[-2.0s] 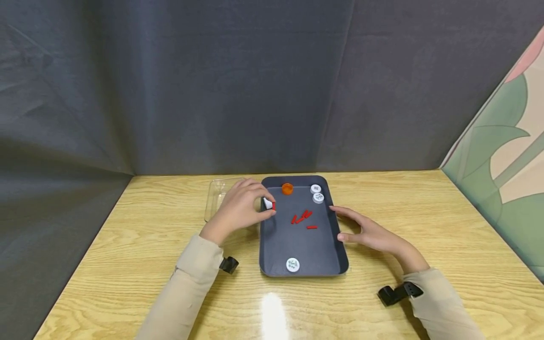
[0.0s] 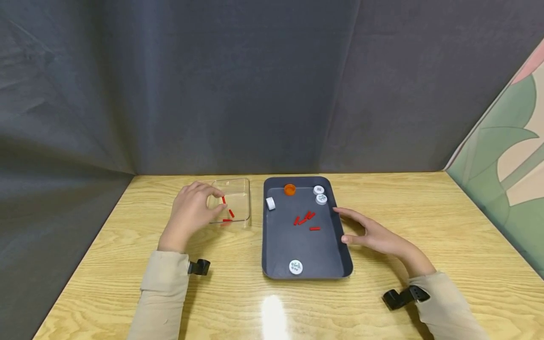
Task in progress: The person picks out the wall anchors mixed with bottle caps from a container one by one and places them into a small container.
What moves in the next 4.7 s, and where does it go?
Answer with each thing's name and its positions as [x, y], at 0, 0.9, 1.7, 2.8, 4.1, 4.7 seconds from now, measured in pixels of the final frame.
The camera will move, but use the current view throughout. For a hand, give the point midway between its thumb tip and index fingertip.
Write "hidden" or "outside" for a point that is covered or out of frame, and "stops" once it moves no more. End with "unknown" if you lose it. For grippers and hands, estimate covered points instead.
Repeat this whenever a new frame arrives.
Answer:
red wall anchor: [224, 200] [229, 215] stops
left hand: [231, 201] [229, 207] [238, 204] [278, 215] [304, 220] [305, 225]

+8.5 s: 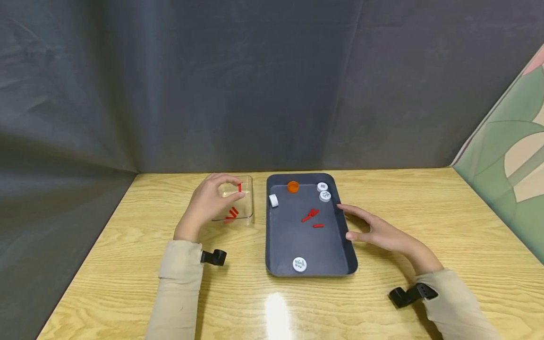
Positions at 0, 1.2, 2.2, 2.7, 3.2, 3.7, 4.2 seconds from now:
red wall anchor: [240, 188] [234, 196] [237, 203] stops
left hand: [249, 189] [242, 197] [247, 192] [257, 193] [270, 198] [287, 207] [299, 213]

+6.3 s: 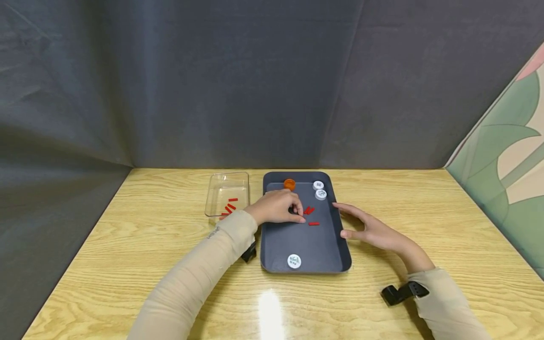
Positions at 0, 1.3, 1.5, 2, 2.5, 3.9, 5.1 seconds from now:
red wall anchor: [302, 216] [302, 216] [294, 215] [279, 212] [259, 200] [228, 187] [233, 206]
left hand: [308, 220] [307, 220] [302, 217] [286, 213] [267, 201] [237, 188] [233, 189]

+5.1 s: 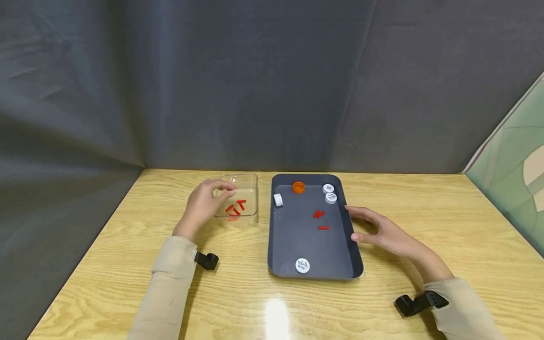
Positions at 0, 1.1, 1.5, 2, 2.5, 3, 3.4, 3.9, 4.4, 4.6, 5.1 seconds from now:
left hand: [241, 190] [252, 188] [264, 193] [284, 205] [302, 212] [318, 222] [328, 228] stops

